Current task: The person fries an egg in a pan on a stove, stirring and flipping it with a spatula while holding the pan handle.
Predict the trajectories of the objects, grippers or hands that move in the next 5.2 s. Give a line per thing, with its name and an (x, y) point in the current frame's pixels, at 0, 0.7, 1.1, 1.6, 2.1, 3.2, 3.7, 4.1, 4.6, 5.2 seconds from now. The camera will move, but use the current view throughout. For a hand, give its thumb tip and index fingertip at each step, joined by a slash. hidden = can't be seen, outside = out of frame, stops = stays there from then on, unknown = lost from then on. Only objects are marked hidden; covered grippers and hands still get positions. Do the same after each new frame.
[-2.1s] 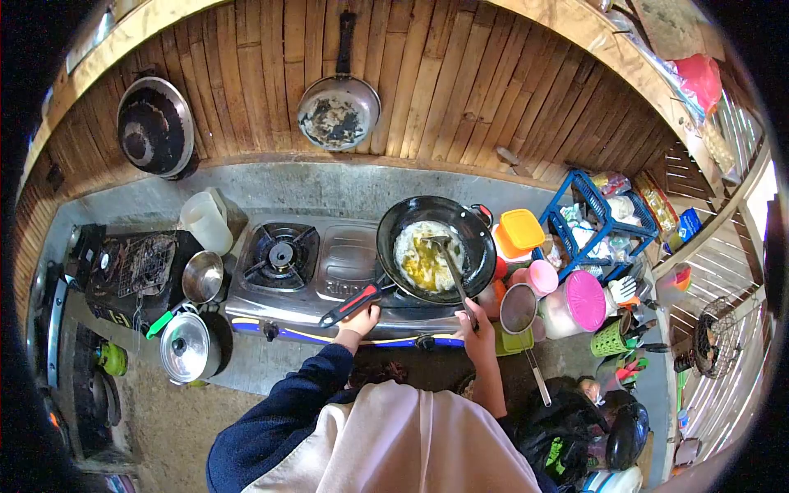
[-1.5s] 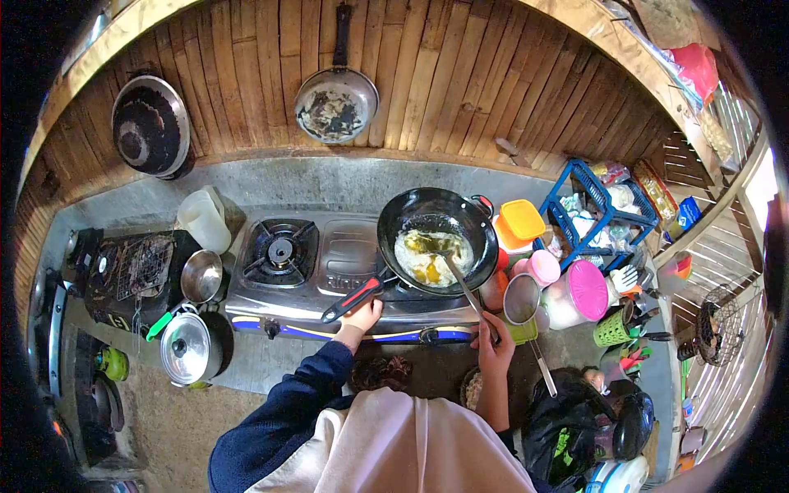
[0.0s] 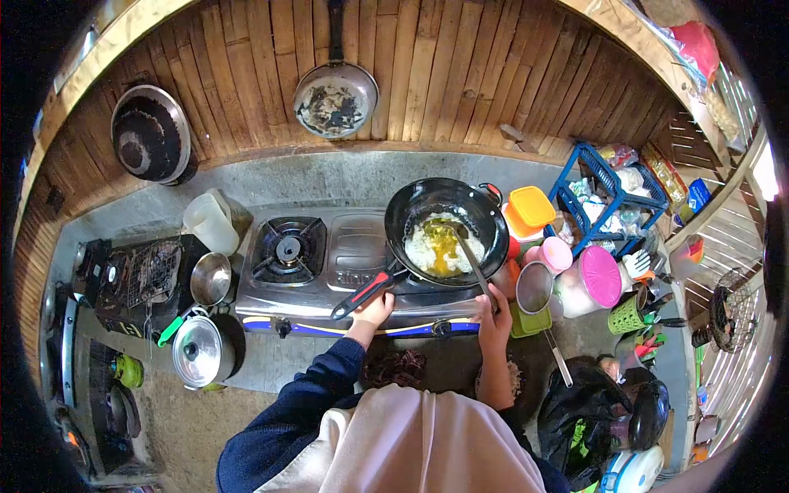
long metal spatula: (476, 266) (488, 284) (496, 293) (475, 267) (462, 263) (486, 285) (470, 263) (475, 262) (490, 281) (494, 291)
right hand: (484, 299)/(489, 287) (523, 313)/(523, 306) (530, 317)/(527, 311) (500, 299)/(500, 289) (471, 299)/(476, 287) (519, 318)/(522, 309) (486, 296)/(489, 287) (491, 294)/(495, 284) (523, 312)/(524, 306) (529, 320)/(529, 316)

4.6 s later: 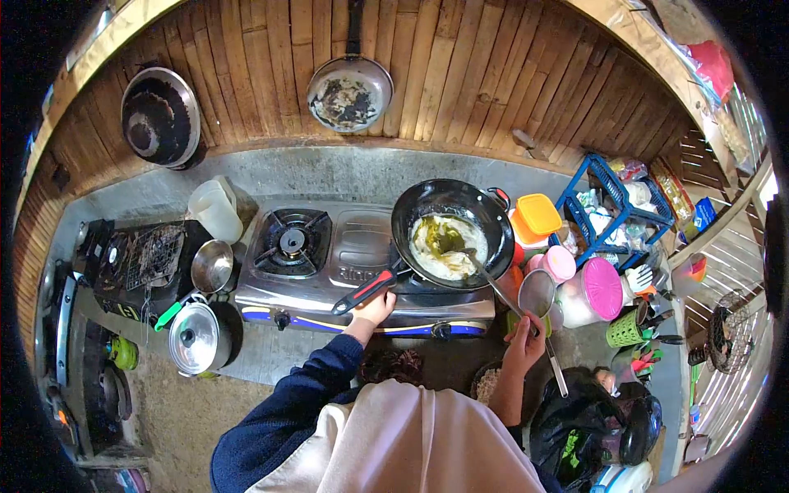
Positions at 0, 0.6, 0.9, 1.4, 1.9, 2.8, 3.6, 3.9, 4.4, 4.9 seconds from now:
long metal spatula: (494, 286) (497, 296) (482, 280) (469, 259) (482, 278) (508, 296) (473, 264) (474, 270) (500, 305) (501, 301)
right hand: (525, 319)/(526, 313) (531, 328)/(531, 324) (506, 315)/(508, 307) (483, 295)/(487, 282) (507, 313)/(509, 303) (555, 325)/(552, 324) (491, 303)/(495, 291) (495, 309)/(500, 298) (539, 334)/(539, 327) (534, 334)/(536, 329)

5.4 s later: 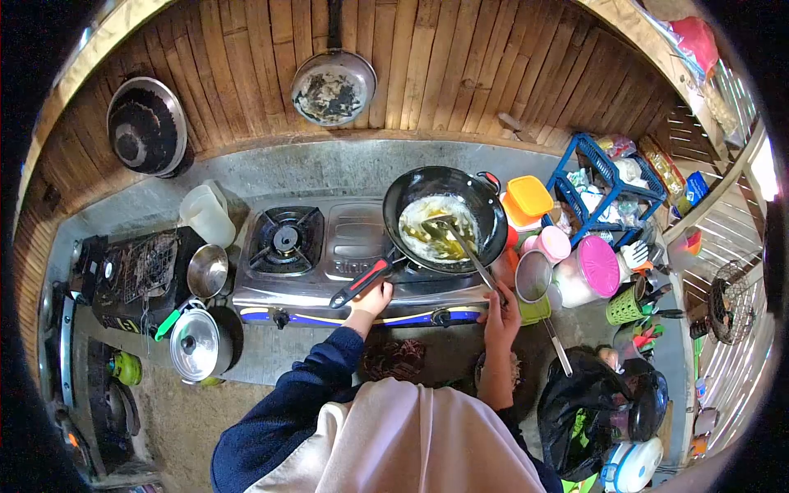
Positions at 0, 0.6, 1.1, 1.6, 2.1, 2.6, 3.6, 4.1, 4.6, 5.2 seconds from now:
long metal spatula: (472, 256) (464, 257) (485, 278) (495, 282) (481, 258) (472, 243) (502, 278) (490, 264) (465, 251) (466, 234)
left hand: (388, 284)/(383, 276) (388, 285)/(382, 276) (388, 284)/(385, 274) (387, 284)/(385, 274) (386, 282)/(384, 273) (387, 283)/(382, 274) (387, 284)/(383, 275) (387, 284)/(383, 275) (390, 287)/(384, 282) (375, 285)/(362, 261)
right hand: (495, 294)/(498, 282) (475, 298)/(481, 283) (512, 311)/(516, 297) (527, 318)/(532, 307) (508, 299)/(509, 288) (494, 284)/(497, 272) (547, 311)/(544, 305) (530, 301)/(530, 292) (487, 286)/(489, 273) (486, 259)/(483, 244)

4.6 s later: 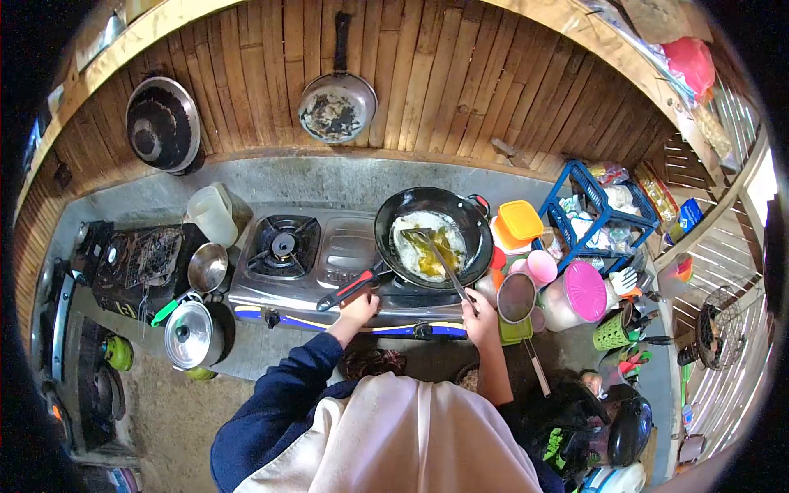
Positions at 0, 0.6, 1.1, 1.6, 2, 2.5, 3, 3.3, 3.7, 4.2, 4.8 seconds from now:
long metal spatula: (446, 267) (449, 252) (457, 279) (471, 290) (460, 268) (448, 244) (469, 268) (481, 283) (473, 288) (453, 259) (449, 241)
left hand: (376, 298)/(372, 293) (359, 292)/(349, 270) (367, 290)/(355, 290) (368, 279)/(354, 292) (371, 282)/(357, 302) stops
right hand: (465, 302)/(468, 290) (466, 277)/(465, 262) (488, 304)/(483, 293) (508, 316)/(502, 307) (485, 293)/(480, 283) (470, 270)/(465, 259) (492, 290)/(487, 281) (506, 302)/(503, 299) (512, 305)/(509, 304) (483, 279)/(477, 271) (473, 267)/(467, 258)

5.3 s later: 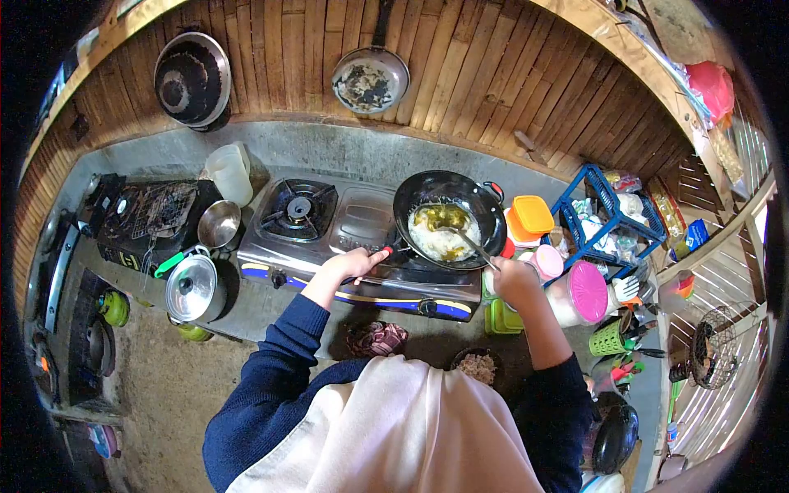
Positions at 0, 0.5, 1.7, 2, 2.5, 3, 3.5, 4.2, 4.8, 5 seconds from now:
long metal spatula: (472, 245) (484, 266) (469, 219) (478, 224) (489, 237) (494, 259) (474, 245) (467, 225) (486, 261) (488, 268)
left hand: (390, 252)/(369, 275) (389, 252)/(369, 273) (397, 231)/(374, 255) (397, 231)/(372, 256) (392, 236)/(370, 259) (389, 242)/(366, 266) (386, 245)/(363, 268) stops
right hand: (501, 273)/(495, 265) (516, 291)/(512, 289) (484, 241)/(482, 230) (493, 240)/(490, 230) (506, 259)/(503, 253) (521, 278)/(518, 273) (496, 269)/(493, 263) (484, 249)/(481, 239) (509, 288)/(507, 284) (513, 292)/(511, 290)

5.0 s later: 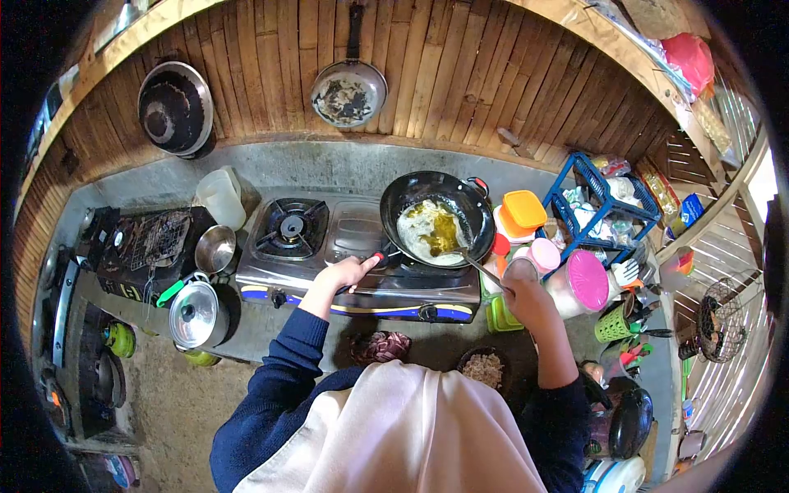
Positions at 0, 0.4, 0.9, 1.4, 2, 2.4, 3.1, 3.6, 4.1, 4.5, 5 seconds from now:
long metal spatula: (482, 269) (466, 250) (458, 223) (472, 236) (483, 269) (476, 246) (454, 220) (455, 230) (478, 250) (489, 268) (467, 238)
right hand: (508, 290)/(506, 288) (493, 275)/(490, 269) (473, 245)/(471, 238) (492, 259)/(490, 253) (511, 291)/(509, 283) (500, 269)/(497, 266) (475, 245)/(471, 236) (471, 249)/(469, 239) (500, 274)/(498, 265) (516, 287)/(512, 281) (488, 258)/(486, 250)

